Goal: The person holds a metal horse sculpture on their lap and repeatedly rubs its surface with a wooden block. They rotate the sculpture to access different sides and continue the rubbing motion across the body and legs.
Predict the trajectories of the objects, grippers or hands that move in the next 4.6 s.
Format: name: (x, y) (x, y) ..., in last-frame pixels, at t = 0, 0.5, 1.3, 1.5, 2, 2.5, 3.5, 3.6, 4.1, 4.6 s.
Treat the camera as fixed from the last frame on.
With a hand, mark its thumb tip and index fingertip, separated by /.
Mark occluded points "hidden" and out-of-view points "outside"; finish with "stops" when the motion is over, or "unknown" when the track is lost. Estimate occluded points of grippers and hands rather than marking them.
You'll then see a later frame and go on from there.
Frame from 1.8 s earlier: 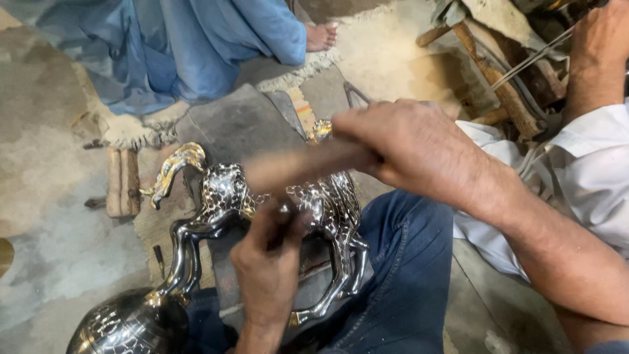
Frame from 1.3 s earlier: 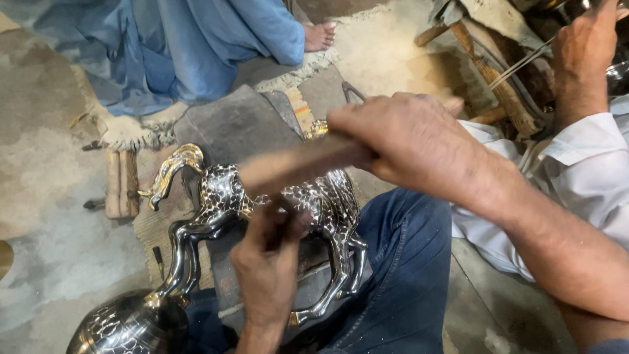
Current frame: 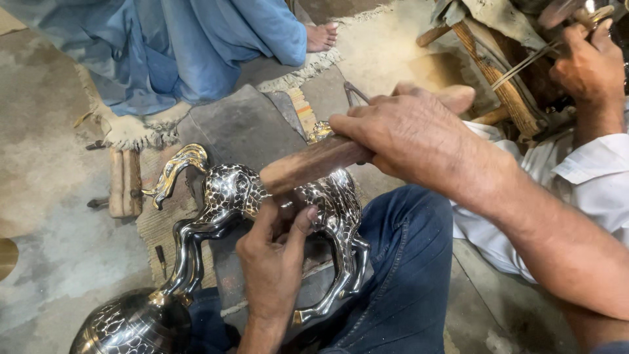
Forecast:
wooden block mallet: (362, 143) (370, 136) (347, 125) (339, 121) (370, 138) (367, 138) (355, 112) (377, 137) (364, 142) (364, 156)
small metal chisel: (286, 204) (294, 192) (298, 189) (293, 191) (297, 191) (301, 192) (304, 189) (306, 193) (309, 198) (300, 213)
left hand: (312, 213)/(300, 204) (314, 208)/(307, 200) (316, 206)/(307, 198) (311, 207)/(301, 197) (314, 206)/(303, 194) (316, 209)/(308, 196) (319, 210)/(311, 193) (321, 209)/(312, 189) (322, 220)/(313, 198) (318, 226)/(308, 211)
right hand: (365, 147)/(357, 139) (369, 141)/(355, 132) (357, 142)/(349, 123) (354, 143)/(352, 124) (372, 146)/(363, 136) (362, 150)/(343, 132) (358, 137)/(351, 103) (378, 155)/(346, 125) (371, 154)/(345, 125) (365, 165)/(351, 139)

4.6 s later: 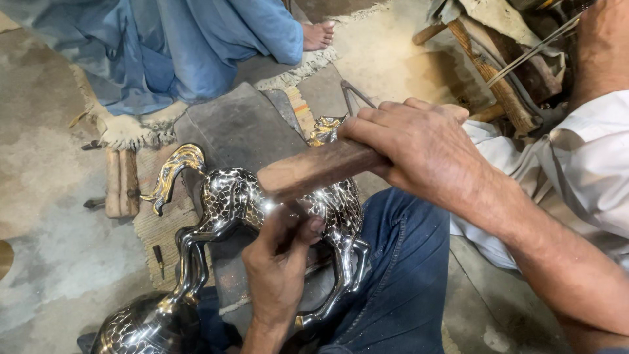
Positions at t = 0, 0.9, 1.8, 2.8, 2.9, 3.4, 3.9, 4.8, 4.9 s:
wooden block mallet: (361, 153) (401, 162) (380, 155) (388, 162) (390, 162) (398, 175) (418, 189) (403, 188) (410, 198)
small metal chisel: (297, 211) (317, 204) (305, 205) (312, 209) (313, 213) (311, 214) (316, 217) (325, 223) hidden
left hand: (315, 224)/(305, 209) (325, 225)/(319, 203) (319, 226)/(311, 206) (324, 230)/(317, 205) (326, 234)/(319, 210) (322, 236)/(317, 210) (327, 240)/(325, 217) (326, 243)/(326, 219) (328, 245)/(328, 224)
right hand: (362, 162)/(347, 136) (412, 163)/(403, 149) (382, 170)/(391, 143) (394, 156)/(401, 143) (390, 168)/(399, 150) (402, 187)/(411, 171) (421, 193)/(411, 172) (403, 201)/(403, 183) (418, 207)/(404, 175)

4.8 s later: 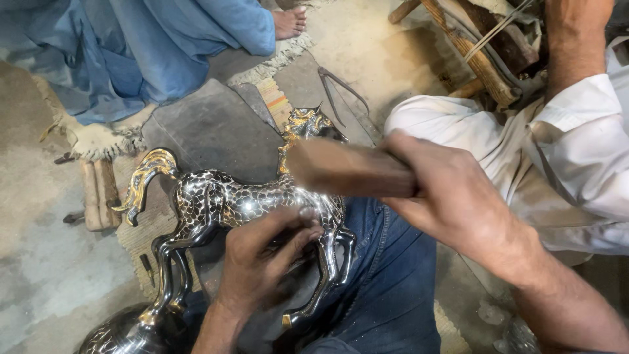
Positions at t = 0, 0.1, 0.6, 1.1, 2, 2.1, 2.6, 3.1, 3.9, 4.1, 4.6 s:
wooden block mallet: (383, 174) (389, 184) (383, 200) (383, 194) (386, 202) (384, 201) (399, 196) (409, 189) (399, 178) (388, 190) (399, 178)
small metal chisel: (308, 217) hidden hidden hidden hidden hidden hidden hidden (319, 221) stops
left hand: (310, 237)/(308, 213) (313, 239)/(311, 217) (301, 241)/(297, 211) (306, 242)/(305, 221) (304, 249)/(300, 234) (308, 248)/(302, 231) (308, 251)/(299, 230) (311, 243)/(310, 221) (319, 241)/(321, 216) stops
right hand: (384, 187)/(383, 169) (399, 192)/(381, 161) (398, 202)/(388, 169) (399, 190)/(388, 171) (395, 197)/(391, 172) (399, 195)/(388, 178) (409, 197)/(394, 176) (416, 191)/(401, 168) (408, 187)/(402, 166) (399, 182)/(389, 165) (393, 196)/(399, 175)

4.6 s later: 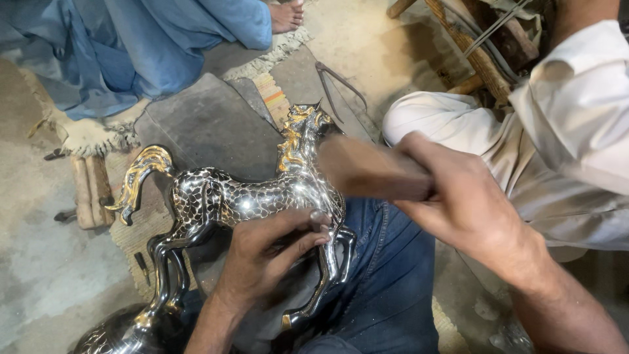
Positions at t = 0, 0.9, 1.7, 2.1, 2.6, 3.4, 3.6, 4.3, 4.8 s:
wooden block mallet: (398, 175) (417, 195) (410, 191) (403, 188) (410, 201) (360, 200) (368, 193) (394, 187) (403, 184)
small metal chisel: (318, 221) (323, 226) hidden hidden hidden hidden (292, 233) (318, 231) (319, 230)
left hand: (319, 241)/(321, 216) (321, 246)/(323, 220) (330, 249)/(318, 236) (328, 249)/(328, 225) (317, 256)/(320, 234) (286, 254)/(285, 238) (295, 254)/(297, 238) (312, 253)/(318, 228) (314, 250)/(320, 224)
right hand: (392, 193)/(398, 173) (422, 213)/(415, 180) (416, 200)/(408, 173) (423, 196)/(416, 171) (421, 214)/(407, 177) (375, 205)/(380, 173) (391, 208)/(378, 169) (398, 191)/(393, 167) (399, 196)/(401, 176)

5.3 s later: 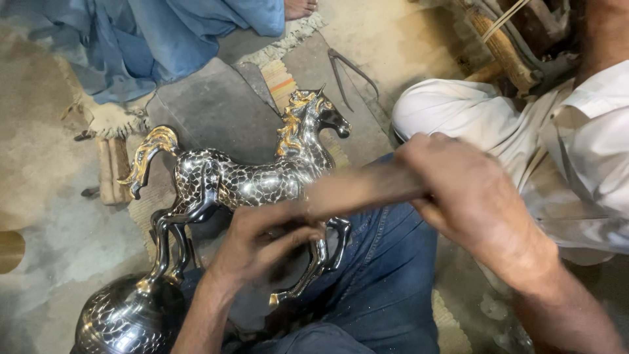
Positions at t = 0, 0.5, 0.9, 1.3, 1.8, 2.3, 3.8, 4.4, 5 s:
wooden block mallet: (395, 182) (406, 187) (397, 192) (389, 201) (391, 199) (393, 200) (408, 235) (400, 191) (389, 171)
small metal chisel: hidden hidden hidden (304, 218) (305, 219) hidden (323, 233) (263, 205) (293, 205)
left hand: (309, 235)/(313, 207) (312, 242)/(320, 222) (307, 242)/(312, 219) (304, 241)/(307, 218) (306, 242)/(309, 217) (309, 244)/(312, 220) (319, 253)/(327, 231) (297, 225)/(292, 206) (319, 222)/(307, 202)
right hand: (415, 190)/(403, 159) (414, 202)/(396, 162) (402, 193)/(393, 173) (407, 209)/(390, 172) (407, 203)/(394, 171) (405, 214)/(394, 179) (418, 220)/(400, 186) (409, 200)/(403, 165) (396, 184)/(380, 146)

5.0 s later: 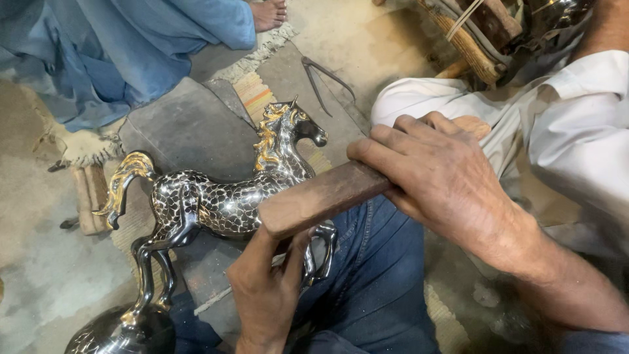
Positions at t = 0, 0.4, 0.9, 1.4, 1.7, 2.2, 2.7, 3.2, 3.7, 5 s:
wooden block mallet: (369, 175) (366, 167) (365, 168) (354, 171) (364, 176) (345, 190) (364, 190) (340, 198) (352, 195) (364, 199)
small metal chisel: (277, 218) (294, 217) (293, 222) (293, 227) hidden hidden hidden hidden hidden hidden
left hand: (306, 232)/(291, 213) (309, 231)/(293, 212) (309, 233)/(293, 217) (307, 237)/(288, 218) (304, 241)/(285, 225) (305, 245)/(293, 230) (305, 252)/(286, 230) (309, 254)/(290, 243) (308, 257)/(287, 241) (312, 261)/(294, 239)
right hand: (376, 188)/(356, 152) (374, 170)/(368, 157) (374, 178)/(353, 148) (371, 174)/(357, 160) (380, 182)/(358, 159) (364, 193)/(344, 165) (381, 195)/(349, 164) (353, 200)/(333, 168) (371, 196)/(343, 175) (379, 206)/(346, 168)

